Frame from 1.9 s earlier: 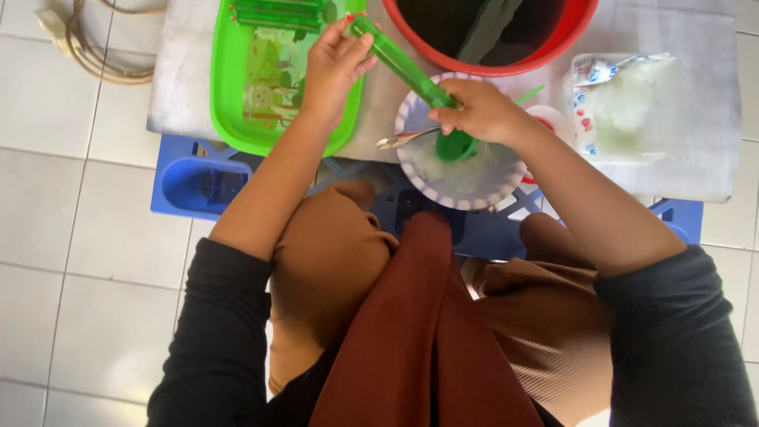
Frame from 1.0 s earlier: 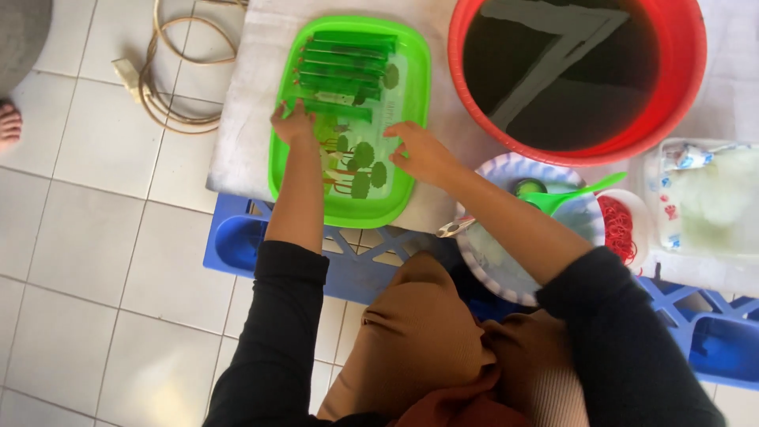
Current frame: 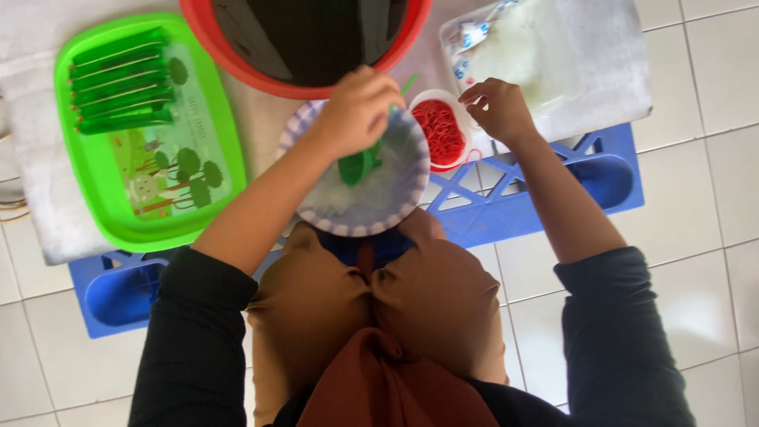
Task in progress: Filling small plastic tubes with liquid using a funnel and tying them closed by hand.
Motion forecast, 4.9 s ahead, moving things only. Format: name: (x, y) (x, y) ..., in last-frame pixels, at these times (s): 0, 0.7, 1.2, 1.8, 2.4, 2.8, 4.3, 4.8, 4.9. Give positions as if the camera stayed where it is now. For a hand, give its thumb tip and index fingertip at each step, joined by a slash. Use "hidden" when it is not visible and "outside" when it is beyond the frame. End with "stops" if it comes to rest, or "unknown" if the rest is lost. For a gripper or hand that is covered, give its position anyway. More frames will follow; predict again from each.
clear plastic tube sleeve: hidden hidden hidden hidden (307, 161) (314, 144) (298, 169) stops
green plastic funnel: (355, 167) (344, 169) (337, 171) (363, 147) (330, 112) (351, 81) (324, 97) (320, 101) (315, 111)
left hand: (380, 105)/(399, 108) (373, 154)/(376, 148) (330, 214)/(324, 191) (303, 198)/(312, 190) (305, 163)/(296, 163) (342, 199)/(335, 144) (308, 159)/(288, 160) (307, 149)/(291, 135) (305, 149)/(292, 138)
right hand: (473, 106)/(460, 102) (435, 110)/(438, 98) (356, 187)/(351, 173) (367, 175)/(369, 160) (318, 162)/(339, 127) (317, 136)/(354, 112) (303, 131)/(326, 119) (298, 144)/(322, 125) (292, 160)/(301, 121)

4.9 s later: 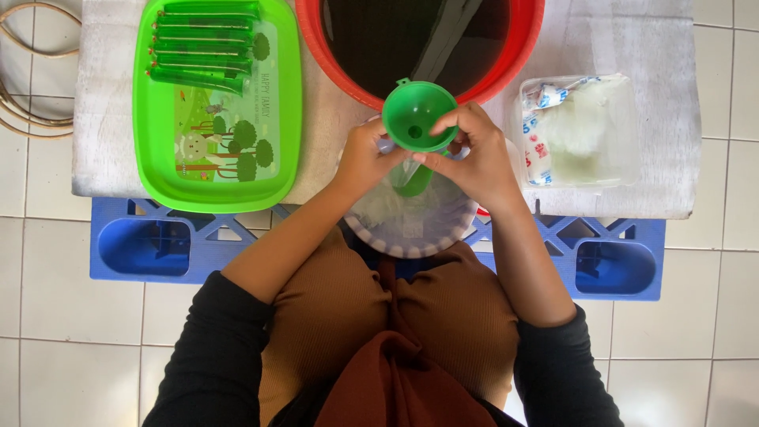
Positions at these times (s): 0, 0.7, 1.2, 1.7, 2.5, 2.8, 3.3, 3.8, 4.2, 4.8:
clear plastic tube sleeve: (407, 168) (406, 160) (404, 125) (397, 151) (388, 151) (386, 145) (386, 144) (389, 145) (388, 144) (384, 139)
green plastic funnel: (419, 116) (404, 111) (347, 71) (380, 90) (377, 99) (376, 90) (410, 99) (410, 98) (409, 94) (395, 88)
green plastic ladle: (421, 177) (421, 177) (421, 177) (432, 170) (480, 68) (455, 69) (479, 34) (474, 52) (487, 30) (454, 69)
left hand: (419, 149)/(411, 135) (411, 135)/(401, 109) (387, 108)/(394, 95) (394, 126)/(389, 122) (390, 130)/(385, 128) (387, 110)/(387, 108) (403, 121)/(405, 113) (407, 117)/(404, 109) (407, 117)/(405, 112) (393, 111)/(396, 106)
right hand: (414, 155)/(439, 124) (425, 140)/(452, 73) (408, 162)/(408, 154) (454, 155)/(434, 152) (492, 71)/(491, 72) (469, 77)/(466, 74) (492, 55)/(493, 38) (492, 69)/(492, 58) (510, 53)/(506, 50) (477, 72)/(470, 75)

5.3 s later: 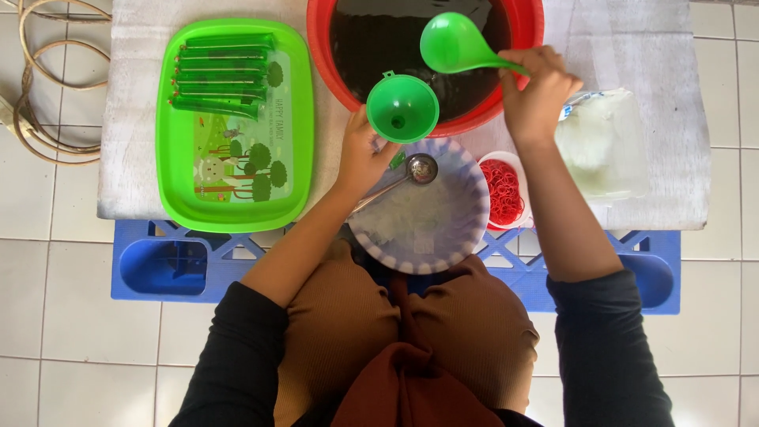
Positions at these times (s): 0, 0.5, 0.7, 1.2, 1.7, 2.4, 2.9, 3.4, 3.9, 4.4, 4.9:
green plastic ladle: (480, 53) (465, 77) (460, 83) (477, 85) (472, 84) (478, 77) (493, 56) (468, 91) (490, 50) (461, 91) (479, 86)
right hand: (505, 72)/(500, 53) (507, 82)/(493, 78) (513, 82)/(491, 83) (508, 99)/(491, 85) (491, 98)/(490, 89) (510, 91)/(504, 78) (515, 75)/(512, 68) (493, 95)/(488, 94) (522, 69)/(513, 55) (505, 92)/(491, 96) (502, 90)/(497, 90)

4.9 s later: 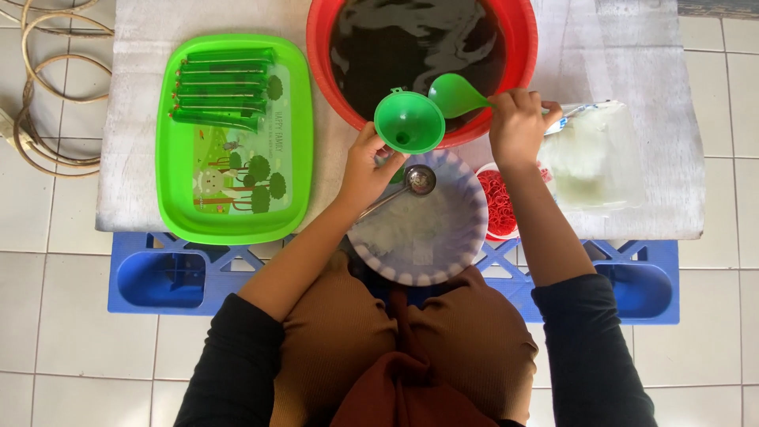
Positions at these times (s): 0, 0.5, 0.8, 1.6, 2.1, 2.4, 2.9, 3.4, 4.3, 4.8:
green plastic ladle: (476, 100) (480, 76) (482, 83) (472, 106) (483, 82) (483, 80) (481, 84) (466, 111) (468, 97) (474, 101)
right hand: (498, 103)/(494, 103) (506, 93)/(499, 80) (523, 102)/(509, 90) (497, 106)/(492, 110) (510, 100)/(503, 84) (522, 98)/(514, 83) (520, 96)/(512, 93) (494, 115)/(488, 115) (515, 99)/(498, 108) (504, 116)/(489, 104)

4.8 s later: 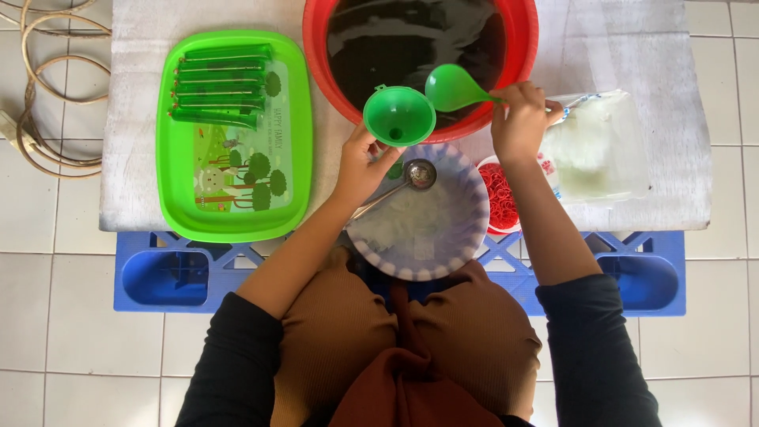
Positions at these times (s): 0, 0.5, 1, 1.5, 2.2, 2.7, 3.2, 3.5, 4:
green plastic ladle: (474, 93) (470, 88) (466, 88) (486, 75) (468, 93) (471, 86) (486, 77) (465, 104) (478, 76)
right hand: (505, 108)/(489, 96) (498, 101)/(491, 89) (502, 104)/(496, 91) (515, 93)/(508, 81) (493, 107)/(487, 95) (517, 98)/(503, 87) (515, 89)/(513, 88) (491, 102)/(484, 108) (508, 93)/(501, 78)

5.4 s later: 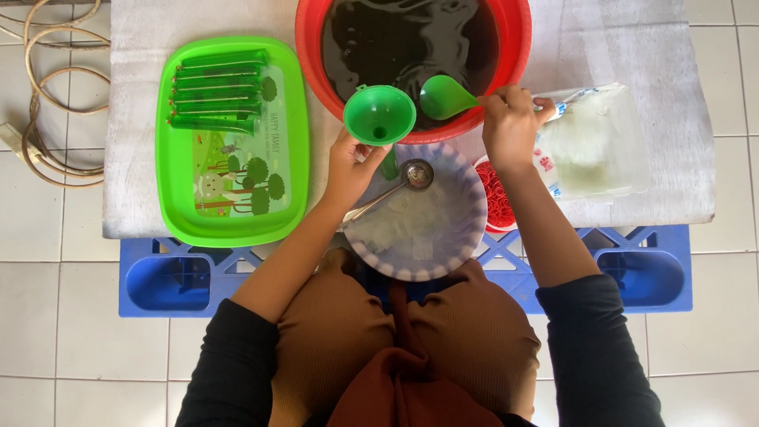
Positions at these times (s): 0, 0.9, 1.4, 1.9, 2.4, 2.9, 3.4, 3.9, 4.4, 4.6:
clear plastic tube sleeve: (387, 164) (387, 166) (387, 165) (391, 168) (395, 171) (396, 165) (407, 157) (398, 165) (404, 164) (407, 164)
green plastic funnel: (379, 115) (381, 118) (379, 118) (382, 123) (417, 130) (421, 183) stops
green plastic ladle: (466, 100) (471, 80) (463, 149) (444, 182) stops
left hand: (390, 142)/(382, 141) (392, 147)/(385, 137) (390, 142)/(382, 141) (392, 149)/(386, 146) (396, 155)/(398, 149) (397, 151)/(402, 145) (415, 146)/(413, 128) (412, 147)/(411, 122) (413, 148)/(415, 141) (416, 158)/(416, 146)
right hand: (493, 97)/(484, 106) (517, 92)/(501, 89) (498, 156)/(486, 155) (464, 186)/(460, 181) (438, 162)/(438, 150) (437, 202)/(434, 192) (417, 138)/(416, 134) (414, 143)/(415, 140) (413, 149)/(429, 142) (411, 153)/(433, 147)

